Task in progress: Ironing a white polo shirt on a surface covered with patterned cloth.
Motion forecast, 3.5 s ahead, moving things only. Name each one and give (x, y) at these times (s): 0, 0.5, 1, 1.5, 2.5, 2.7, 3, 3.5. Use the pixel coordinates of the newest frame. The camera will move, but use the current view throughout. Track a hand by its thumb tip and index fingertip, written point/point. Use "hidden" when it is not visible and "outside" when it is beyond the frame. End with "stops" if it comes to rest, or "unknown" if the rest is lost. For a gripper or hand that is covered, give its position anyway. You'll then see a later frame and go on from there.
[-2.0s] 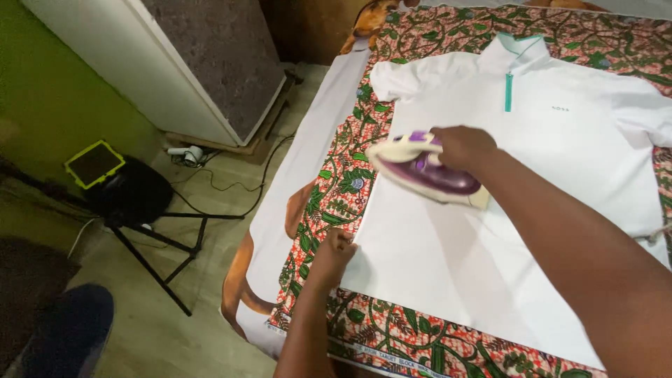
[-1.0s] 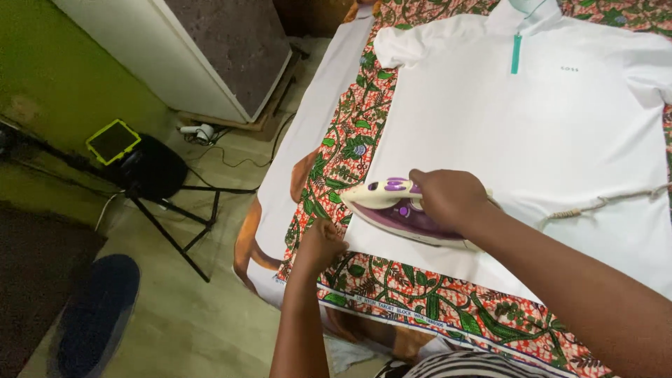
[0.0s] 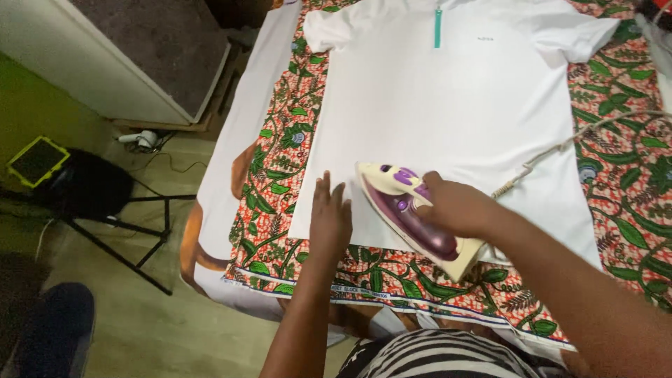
purple and cream steam iron: (420, 217) (424, 203) (459, 209) (517, 212) (637, 212) outside (671, 161) outside
left hand: (345, 200)/(339, 184) (370, 211)/(351, 183) (386, 199)/(367, 174) (433, 193)/(427, 166) (431, 197)/(420, 173) (426, 197)/(415, 175) (420, 197)/(412, 175) (386, 192)/(374, 172)
right hand: (422, 208)/(432, 187) (420, 180)/(410, 168) (460, 193)/(468, 167) (524, 200)/(540, 171) (660, 196)/outside (666, 179)/outside (616, 185)/(600, 152) (595, 197)/(609, 180)

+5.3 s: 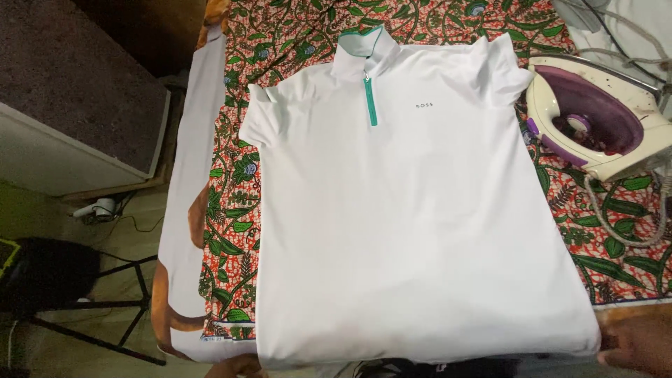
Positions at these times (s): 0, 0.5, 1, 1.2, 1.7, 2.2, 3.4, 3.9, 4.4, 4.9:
purple and cream steam iron: (593, 119) (593, 119) (626, 95) outside outside outside (561, 103) (504, 108) (463, 62) (458, 55)
white polo shirt with teal zipper: hidden (399, 204) (399, 204) (393, 197) (413, 189) (410, 183) (426, 184) (424, 147) (419, 137) (419, 137)

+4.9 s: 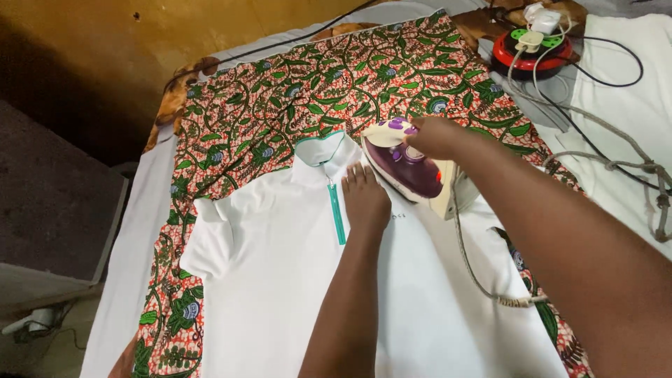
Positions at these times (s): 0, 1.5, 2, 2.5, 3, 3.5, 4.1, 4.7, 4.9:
purple and cream steam iron: (410, 165) (516, 174) (507, 182) (523, 195) (509, 186) (549, 217) (520, 235) (475, 180) (478, 184)
left hand: (375, 183)/(365, 164) (380, 183)/(372, 162) (425, 171)/(417, 153) (437, 173)/(425, 151) (437, 174)/(425, 151) (439, 177)/(428, 154) (429, 170)/(421, 150) (430, 170)/(423, 151) (431, 174)/(426, 155)
right hand: (406, 141)/(414, 124) (513, 156)/(530, 129) (504, 168)/(516, 150) (518, 182)/(523, 179) (503, 168)/(516, 154) (541, 203)/(551, 190) (513, 216)/(528, 200) (476, 162)/(495, 148) (478, 166)/(492, 141)

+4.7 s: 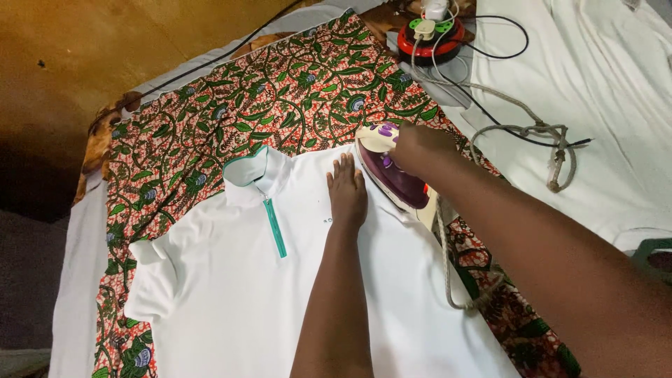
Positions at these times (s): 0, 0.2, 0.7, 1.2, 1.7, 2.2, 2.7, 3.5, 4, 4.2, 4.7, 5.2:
purple and cream steam iron: (397, 172) (403, 174) (404, 171) (453, 186) (473, 188) (317, 222) (285, 216) (293, 212) (253, 267) (246, 291) (238, 274) (237, 258)
left hand: (359, 170)/(350, 153) (361, 173)/(354, 156) (362, 174)/(349, 155) (365, 174)/(360, 155) (362, 220)/(355, 202) (172, 320)/(163, 312) (162, 342)/(142, 329) (162, 340)/(146, 329) (154, 335)/(143, 333) (146, 330)/(133, 324) (151, 277)/(126, 274) (119, 312)/(113, 299)
right hand: (393, 155)/(408, 139) (397, 158)/(406, 132) (397, 158)/(405, 131) (441, 164)/(458, 151) (457, 167)/(487, 152) (309, 178)/(303, 176) (271, 180)/(276, 176) (274, 176)/(290, 176) (244, 238)/(248, 233) (232, 274)/(233, 261) (225, 264)/(231, 243) (224, 249)/(237, 228)

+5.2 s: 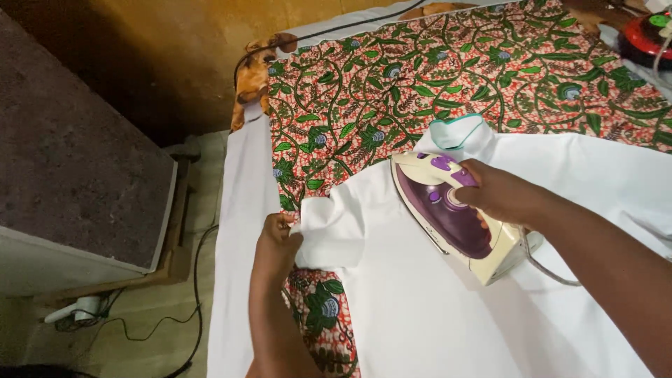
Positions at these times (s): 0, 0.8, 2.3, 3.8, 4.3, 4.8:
purple and cream steam iron: (455, 212) (435, 198) (431, 223) (449, 232) (401, 214) (411, 215)
white polo shirt with teal zipper: (499, 299) (494, 287) (494, 300) (487, 300) (490, 297) (481, 291)
left hand: (295, 235)/(287, 220) (282, 219)/(250, 190) (310, 259)/(289, 217) (278, 231)/(263, 215) (302, 247)/(267, 217) (298, 255)/(283, 225)
right hand: (451, 197)/(454, 179) (431, 187)/(432, 157) (425, 210)/(424, 197) (440, 219)/(449, 214) (413, 207)/(397, 174) (422, 208)/(400, 192)

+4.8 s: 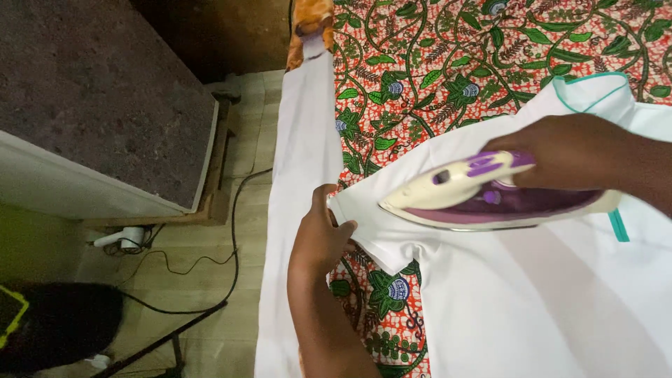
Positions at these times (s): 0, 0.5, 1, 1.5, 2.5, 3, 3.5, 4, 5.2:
purple and cream steam iron: (496, 192) (498, 195) (430, 193) (421, 196) (457, 252) (451, 258) (407, 237) (415, 204) (421, 253)
white polo shirt with teal zipper: (588, 294) (585, 299) (582, 301) (582, 301) (597, 316) (601, 319) (593, 322) stops
left hand: (353, 225)/(336, 189) (355, 226)/(336, 192) (346, 233)/(331, 235) (325, 231)/(315, 241) (338, 209)/(331, 204) (331, 207)/(332, 206) (286, 193)/(289, 191) (331, 204)/(340, 205) (307, 211)/(308, 201)
right hand: (514, 185)/(482, 162) (527, 181)/(503, 172) (445, 187)/(427, 173) (434, 188)/(418, 168) (490, 248)/(447, 225) (470, 264)/(428, 237) (426, 232)/(399, 211) (426, 194)/(407, 156) (384, 230)/(410, 227)

